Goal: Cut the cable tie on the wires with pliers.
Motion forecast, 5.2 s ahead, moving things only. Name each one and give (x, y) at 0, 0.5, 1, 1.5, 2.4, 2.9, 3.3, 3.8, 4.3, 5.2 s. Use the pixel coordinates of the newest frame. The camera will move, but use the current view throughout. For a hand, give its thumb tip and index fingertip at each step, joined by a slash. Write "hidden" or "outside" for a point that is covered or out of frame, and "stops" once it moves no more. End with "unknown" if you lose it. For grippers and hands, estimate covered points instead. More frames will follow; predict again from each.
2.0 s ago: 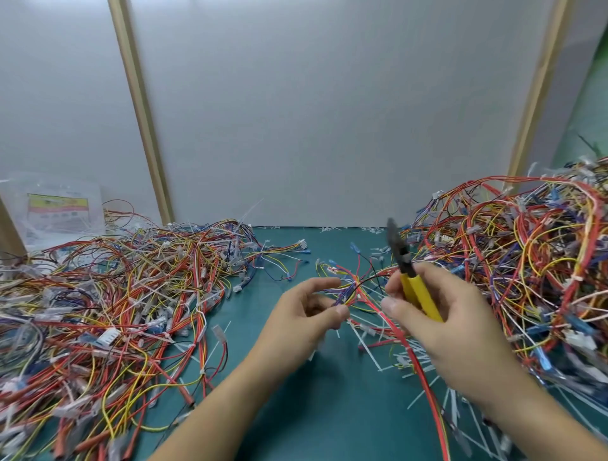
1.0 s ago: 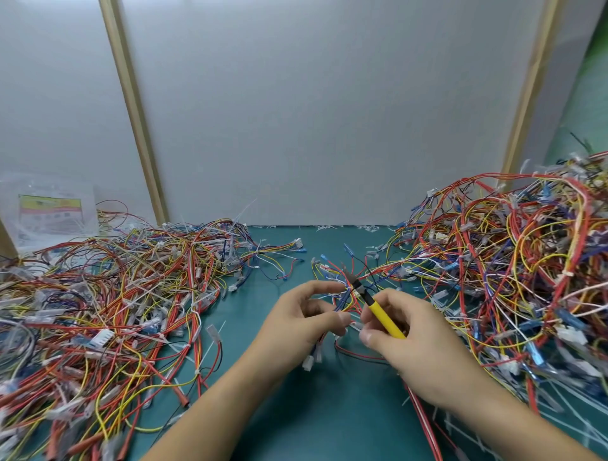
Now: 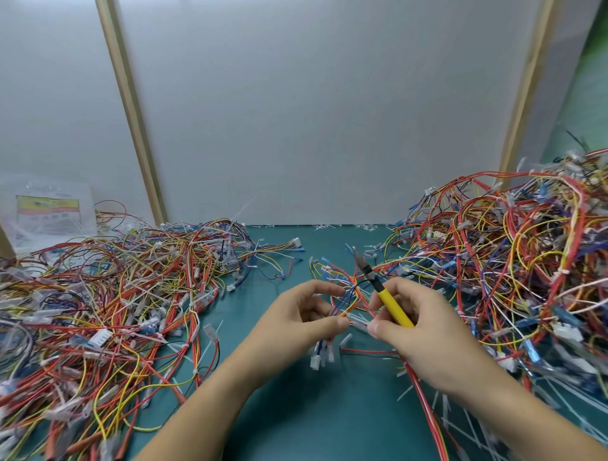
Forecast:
yellow-handled cutting pliers: (390, 303) (399, 293) (366, 330) (365, 320) (369, 328) (365, 324) (372, 340) stops
red and yellow wire harness: (361, 309) (367, 307) (330, 295) (350, 294) stops
left hand: (346, 322)/(346, 297) (348, 329)/(339, 341) (317, 292)/(314, 307) (326, 288)/(324, 304) (334, 294)/(332, 306) (331, 290)/(330, 301) (329, 291)/(328, 297) (326, 287)/(325, 294) (323, 284)/(320, 295) (319, 282)/(319, 296)
right hand: (367, 322)/(370, 314) (374, 308)/(377, 298) (347, 301)/(347, 340) (349, 315)/(363, 349) (353, 311)/(360, 349) (352, 314)/(358, 349) (351, 312)/(356, 349) (348, 312)/(353, 349) stops

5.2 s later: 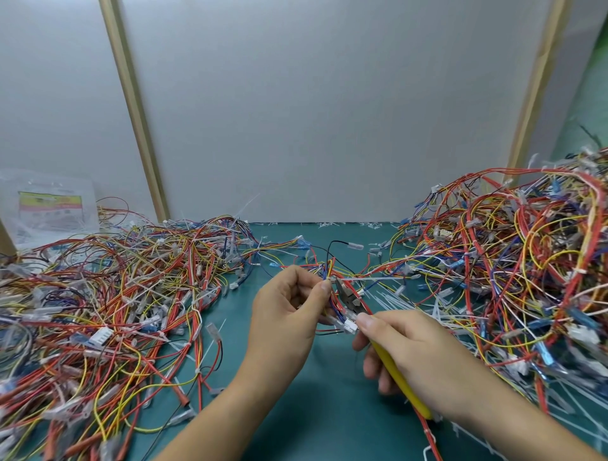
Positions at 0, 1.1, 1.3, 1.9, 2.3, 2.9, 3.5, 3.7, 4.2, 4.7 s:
yellow-handled cutting pliers: (376, 342) (381, 343) (382, 343) (380, 342) (380, 343) (389, 333) (404, 303) (396, 301) (393, 300) (411, 294)
red and yellow wire harness: (355, 298) (360, 299) (361, 299) (361, 298) (362, 299) (355, 292) (371, 328) (364, 334) (357, 337) (371, 340)
left hand: (325, 281)/(325, 295) (331, 285)/(327, 299) (332, 284)/(329, 298) (331, 285)/(331, 297) (330, 285)/(330, 296) (325, 283)/(323, 294) (320, 266)/(324, 291) (347, 293)/(331, 284) (349, 301)/(340, 252) (370, 307)/(355, 323)
right hand: (356, 310)/(356, 349) (358, 313)/(366, 354) (357, 314)/(363, 353) (358, 311)/(362, 353) (359, 312)/(361, 353) (369, 299)/(364, 341) (380, 307)/(371, 303) (372, 309)/(363, 300) (364, 313)/(359, 300) (374, 302)/(381, 295)

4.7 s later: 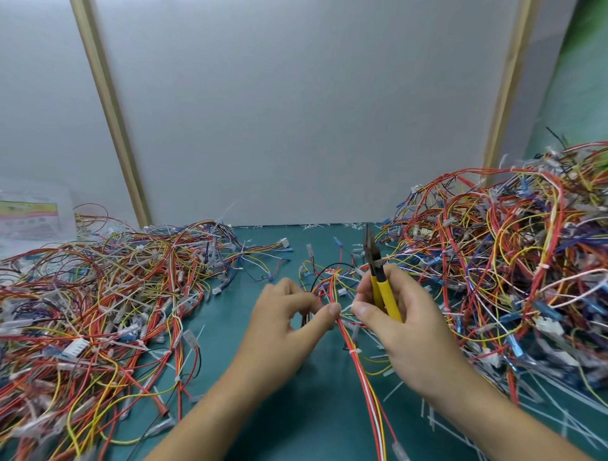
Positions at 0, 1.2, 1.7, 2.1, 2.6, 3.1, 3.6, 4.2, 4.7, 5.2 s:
yellow-handled cutting pliers: (385, 293) (384, 294) (391, 286) (347, 314) (346, 323) (354, 336) stops
red and yellow wire harness: (348, 339) (339, 340) (327, 331) (323, 330) (330, 332) stops
left hand: (346, 307)/(333, 324) (340, 323)/(335, 320) (312, 295)/(313, 284) (303, 284)/(302, 260) (311, 288)/(310, 262) (311, 288)/(310, 263) (313, 290)/(311, 265) (313, 290)/(311, 266) (315, 291)/(313, 267) (316, 293)/(315, 271)
right hand: (351, 302)/(356, 295) (356, 304)/(361, 299) (364, 278)/(362, 281) (338, 312)/(349, 340) (338, 310)/(345, 341) (335, 303)/(338, 342) (336, 305)/(339, 344) (336, 306)/(338, 342) (335, 309)/(341, 347) (337, 309)/(347, 351)

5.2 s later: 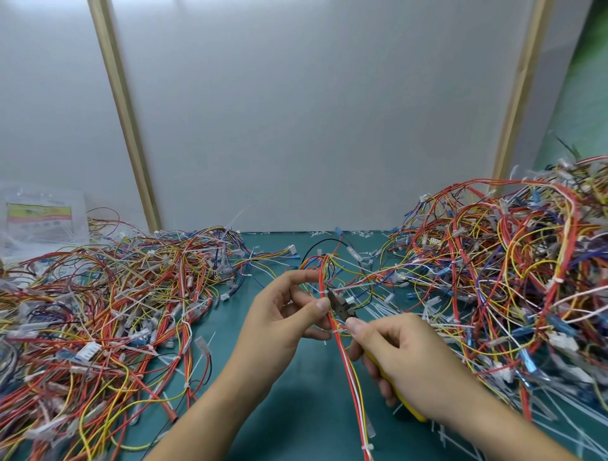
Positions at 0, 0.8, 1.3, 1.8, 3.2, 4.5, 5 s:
yellow-handled cutting pliers: (367, 348) (369, 342) (412, 295) (417, 296) (377, 320) (390, 311) (377, 345)
red and yellow wire harness: (340, 344) (330, 339) (309, 348) (354, 350) (324, 356) (324, 343) (331, 344)
left hand: (326, 302)/(324, 279) (317, 298)/(317, 278) (307, 320)/(309, 309) (365, 351)/(358, 338) (344, 329)/(335, 340) (314, 296)/(324, 302) (320, 294)/(328, 296)
right hand: (347, 319)/(356, 361) (350, 312)/(355, 354) (385, 289)/(378, 287) (384, 300)/(389, 293) (347, 329)/(351, 326) (355, 299)/(355, 316) (343, 319)/(341, 354)

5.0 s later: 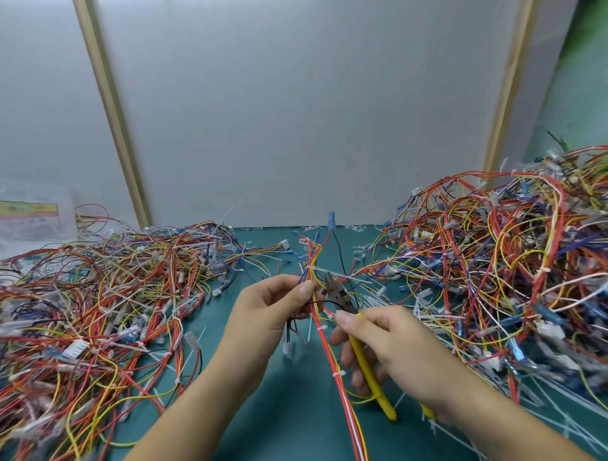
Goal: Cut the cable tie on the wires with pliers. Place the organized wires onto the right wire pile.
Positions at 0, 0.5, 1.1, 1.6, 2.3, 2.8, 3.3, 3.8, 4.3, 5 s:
yellow-handled cutting pliers: (369, 337) (369, 340) (370, 339) (371, 339) (393, 307) (385, 325) (351, 386) (354, 394) stops
red and yellow wire harness: (323, 337) (321, 338) (322, 337) (321, 338) (295, 334) (305, 331) (303, 330) (318, 331) (364, 269) (325, 340)
left hand: (311, 287)/(320, 290) (319, 290)/(324, 296) (320, 292)/(325, 298) (323, 291)/(327, 298) (254, 260)/(265, 256) (294, 274)/(276, 235) (296, 259)/(285, 246) (304, 277)/(284, 243) (318, 280)/(322, 287) (253, 238)/(272, 251)
right hand: (335, 312)/(333, 347) (335, 310)/(331, 345) (334, 309)/(332, 349) (336, 308)/(336, 351) (372, 275)/(354, 294) (349, 293)/(345, 292) (312, 380)/(323, 345) (318, 371)/(304, 388) (376, 255)/(349, 261) (381, 398)/outside

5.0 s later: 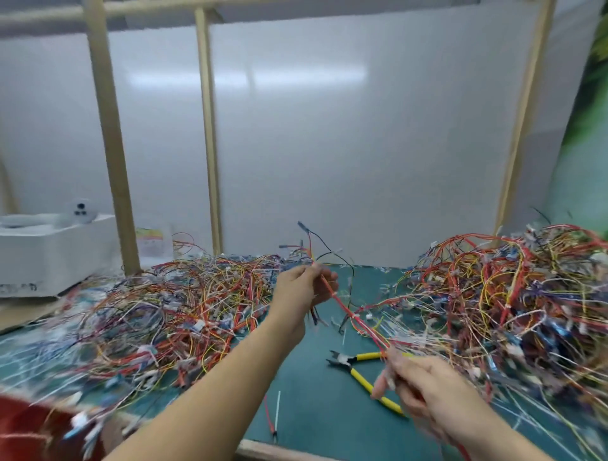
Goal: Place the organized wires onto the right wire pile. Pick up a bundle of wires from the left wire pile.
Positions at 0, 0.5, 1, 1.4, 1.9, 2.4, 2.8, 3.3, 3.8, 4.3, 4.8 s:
red and yellow wire harness: (359, 323) (349, 326) (384, 325) (378, 307) (405, 291) (527, 263) (520, 287) (517, 296) stops
red and yellow wire harness: hidden hidden hidden hidden hidden hidden hidden hidden (253, 300) (298, 296) (308, 297)
left hand: (318, 267)/(329, 275) (299, 229)/(305, 246) (419, 368)/(388, 345) (389, 332)/(387, 339) (421, 338)/(405, 331) (366, 328)/(357, 331) (232, 303)/(224, 299) (246, 307)/(237, 305) (262, 282)/(260, 287) (300, 319)/(304, 298) (244, 287)/(230, 310)
right hand: (386, 347)/(373, 396) (388, 393)/(368, 410) (405, 278)/(376, 293) (412, 260)/(385, 280) (391, 297)/(388, 310) (498, 246)/(527, 240) (513, 251)/(505, 255) (332, 341)/(338, 342) (333, 338)/(347, 342) (316, 284)/(307, 303) (333, 252)/(323, 261)

